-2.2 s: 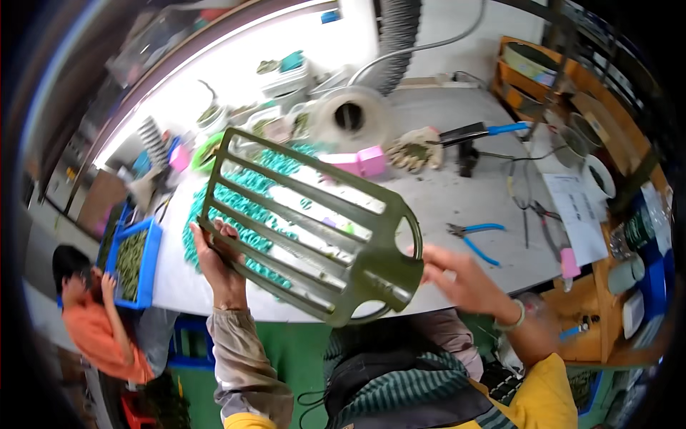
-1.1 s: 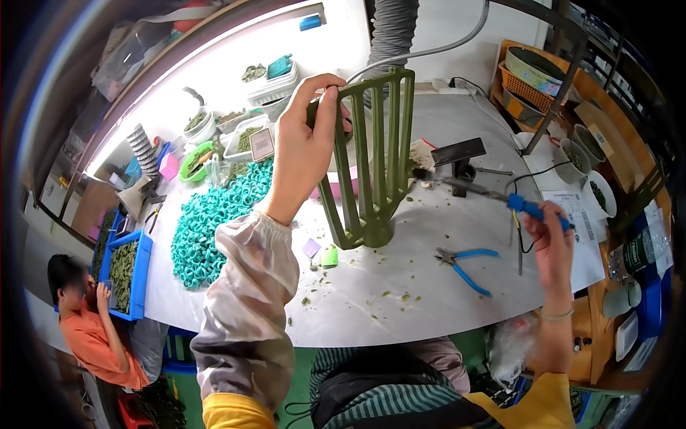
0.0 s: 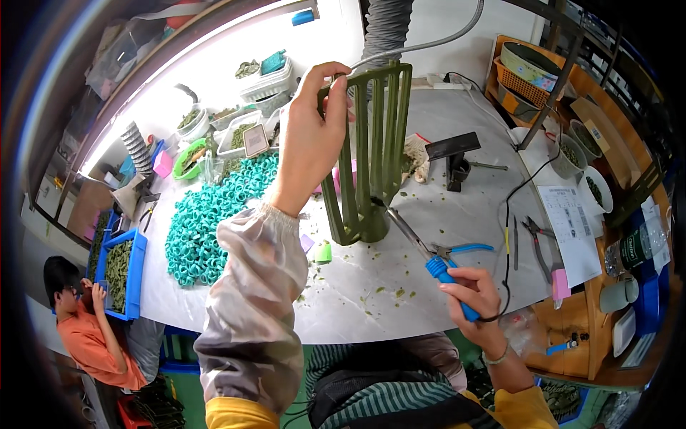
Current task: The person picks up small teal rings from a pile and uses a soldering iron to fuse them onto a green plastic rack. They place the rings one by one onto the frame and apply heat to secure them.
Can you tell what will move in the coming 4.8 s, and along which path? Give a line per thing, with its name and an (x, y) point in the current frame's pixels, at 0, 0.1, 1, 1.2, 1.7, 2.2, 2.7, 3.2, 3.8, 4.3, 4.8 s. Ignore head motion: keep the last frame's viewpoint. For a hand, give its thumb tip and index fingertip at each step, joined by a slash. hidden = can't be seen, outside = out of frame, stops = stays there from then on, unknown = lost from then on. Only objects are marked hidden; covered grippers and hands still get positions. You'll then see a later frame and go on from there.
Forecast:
green slatted plastic rack: (368, 156) (370, 155) (377, 153) (375, 155) (367, 160) (366, 165) (365, 168) (357, 160) (301, 219) (373, 271) (381, 267)
blue-handled soldering iron: (433, 263) (426, 258) (427, 275) (430, 275) (409, 303) (415, 299) (394, 316) (433, 315) (489, 294) (502, 253) (481, 237)
left hand: (345, 84)/(350, 76) (346, 88)/(351, 80) (293, 139)/(296, 117) (293, 140)/(296, 116) (298, 141)/(291, 133) (297, 142)/(291, 135) (301, 147)/(292, 136) (310, 203)/(322, 189) (245, 233)/(266, 229) (318, 250)/(332, 262) (283, 212)/(274, 213)
right hand: (449, 299)/(443, 287) (442, 295)/(437, 283) (429, 314)/(424, 304) (432, 317)/(429, 308) (413, 338)/(405, 331) (421, 332)/(416, 329) (402, 347)/(394, 339) (435, 349)/(431, 341) (483, 324)/(481, 315) (524, 277)/(517, 273) (524, 261)/(516, 257)

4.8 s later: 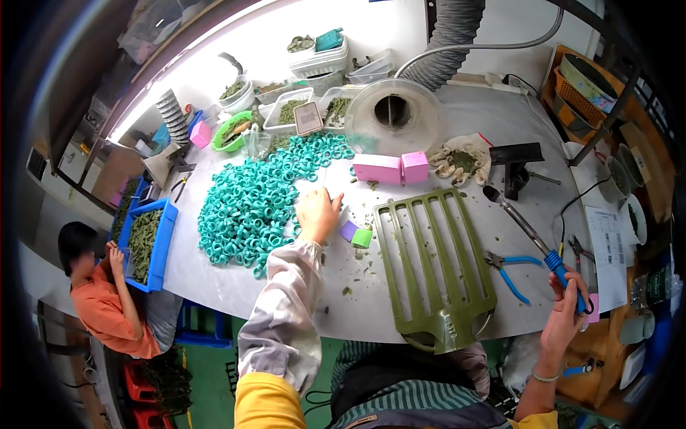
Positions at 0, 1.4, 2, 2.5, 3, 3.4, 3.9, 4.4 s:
blue-handled soldering iron: (550, 256) (479, 231) (453, 230) (468, 250) (480, 246) (477, 236) (488, 238) (494, 252)
small teal ring: hidden hidden hidden hidden (347, 206) (394, 205) stops
left hand: (336, 196)/(326, 196) (374, 215)/(376, 202) (382, 215)/(385, 202) (314, 208)/(325, 193) (352, 213)/(357, 198) (397, 209)/(401, 198) (396, 205)/(400, 191) (322, 171)/(320, 164)
right hand: (573, 283)/(566, 278) (519, 234)/(503, 234) (492, 227)/(476, 228) (511, 242)/(494, 244) (522, 243)/(505, 244) (516, 236)/(499, 237) (527, 235)/(512, 237) (538, 243)/(522, 248)

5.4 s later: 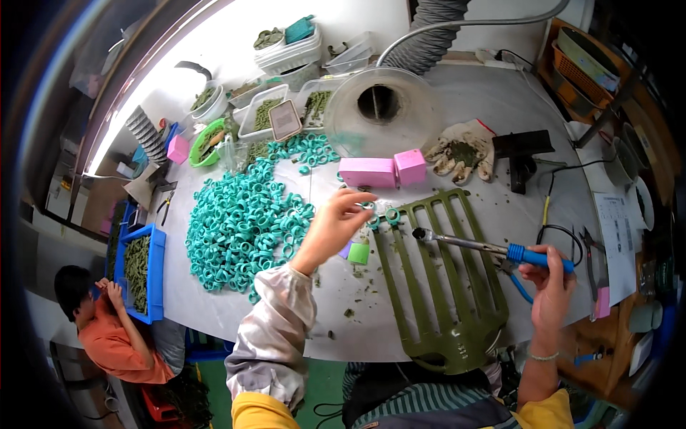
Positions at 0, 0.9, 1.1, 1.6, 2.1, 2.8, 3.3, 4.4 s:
blue-handled soldering iron: (510, 252) (515, 252) (514, 257) (519, 257) (518, 242) (528, 254) (529, 258) (550, 249)
small teal ring: (368, 206) (413, 210) stops
small teal ring: hidden hidden hidden (343, 219) (416, 206) (426, 203) stops
left hand: (371, 213)/(374, 201) (391, 206)/(392, 192) (322, 232)/(336, 221) (349, 228)/(351, 213) (422, 213)/(426, 196) (378, 196)/(377, 185) (326, 217)/(316, 222) (436, 196)/(437, 178)
right hand: (555, 248)/(537, 249) (558, 248)/(540, 249) (557, 251)/(540, 253) (561, 253)/(545, 254) (558, 243)/(542, 243) (569, 251)/(552, 252) (570, 256)/(554, 256) (587, 250)/(573, 250)

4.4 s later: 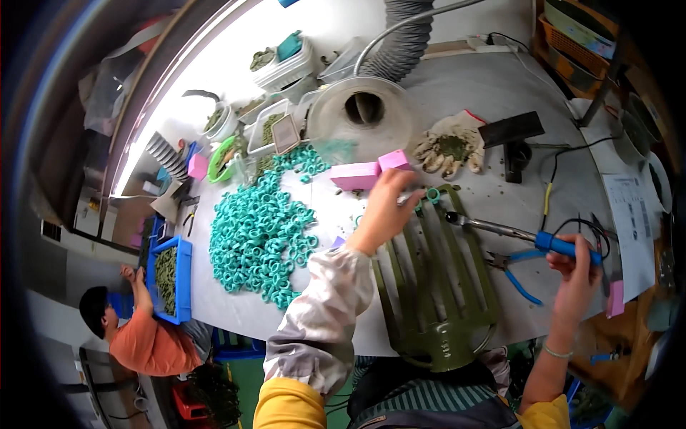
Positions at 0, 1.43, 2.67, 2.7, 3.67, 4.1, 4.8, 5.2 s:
blue-handled soldering iron: (539, 239) (529, 221) (516, 252) (514, 252) (440, 251) (460, 263) (460, 267) (461, 269)
left hand: (417, 193)/(416, 176) (444, 194)/(449, 179) (297, 207)/(289, 206) (298, 209)/(290, 207) (359, 247)/(362, 234) (344, 238)/(345, 231) (331, 256)/(327, 262) (349, 268)/(351, 251)
right hand: (583, 237)/(566, 239) (569, 223)/(551, 224) (568, 243)/(548, 249) (566, 243)/(545, 249) (487, 241)/(468, 246) (509, 247)/(491, 254) unknown

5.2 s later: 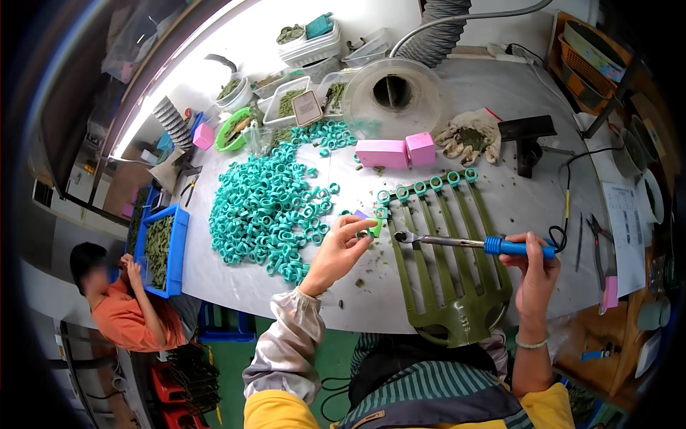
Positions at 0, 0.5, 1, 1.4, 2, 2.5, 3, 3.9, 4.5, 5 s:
blue-handled soldering iron: (487, 245) (464, 238) (489, 254) (489, 256) (473, 252) (494, 264) (497, 265) (500, 271) (507, 279) (509, 278)
small teal ring: (366, 233) (386, 230) stops
small teal ring: hidden hidden hidden (316, 232) (390, 247) stops
small teal ring: hidden hidden hidden hidden hidden hidden (328, 242) (394, 261) stops
left hand: (372, 240)/(376, 224) (384, 238)/(392, 222) (317, 233)/(309, 230) (321, 236)/(320, 224) (387, 253)/(394, 239) (326, 251)/(326, 233) (331, 247)/(331, 234) (391, 268)/(398, 254) (249, 173)/(252, 169) (341, 243)/(350, 228)
right hand: (533, 236)/(515, 238) (507, 229)/(490, 234) (535, 239)/(516, 246) (537, 242)/(518, 248) (520, 241)/(503, 247) (543, 248)/(523, 255) (547, 250)/(526, 256) (548, 253)/(529, 262) (556, 259)/(537, 270) (559, 258)/(540, 267)

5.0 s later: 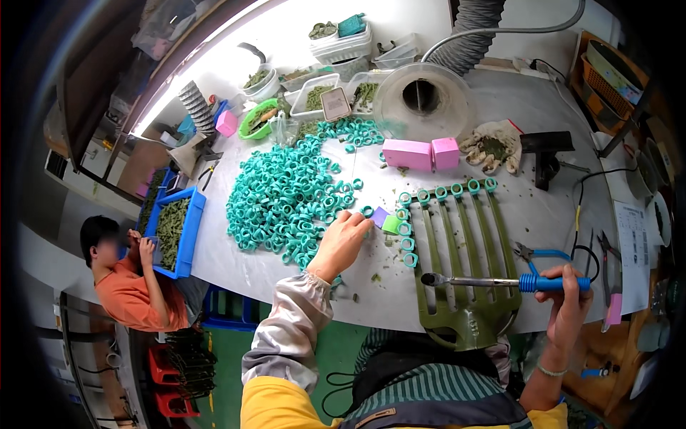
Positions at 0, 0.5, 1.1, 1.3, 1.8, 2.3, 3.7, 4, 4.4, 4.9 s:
blue-handled soldering iron: (522, 283) (516, 283) (515, 289) (518, 295) (521, 297) (507, 297) (528, 246) (511, 237) (508, 235) (505, 233)
small teal ring: hidden (380, 268) (413, 279) stops
small teal ring: hidden hidden hidden hidden (369, 276) (413, 297) stops
small teal ring: hidden hidden hidden hidden hidden hidden (382, 208) (401, 216) (411, 212) (420, 214)
left hand: (360, 238)/(371, 224) (381, 276)/(390, 260) (409, 285)/(420, 271) (374, 268)/(374, 259) (371, 282)/(372, 272) (410, 303)/(421, 289) (389, 219)/(394, 206) (410, 218)/(418, 205) (414, 219)/(421, 205) (418, 220)/(426, 207)
right hand: (570, 267)/(551, 275) (563, 268)/(543, 276) (561, 273)/(543, 282) (565, 276)/(547, 285) (569, 279)/(550, 287) (553, 280)/(535, 285) (571, 239)/(556, 243) (553, 230)/(536, 232) (549, 230)/(532, 231) (545, 229)/(528, 232)

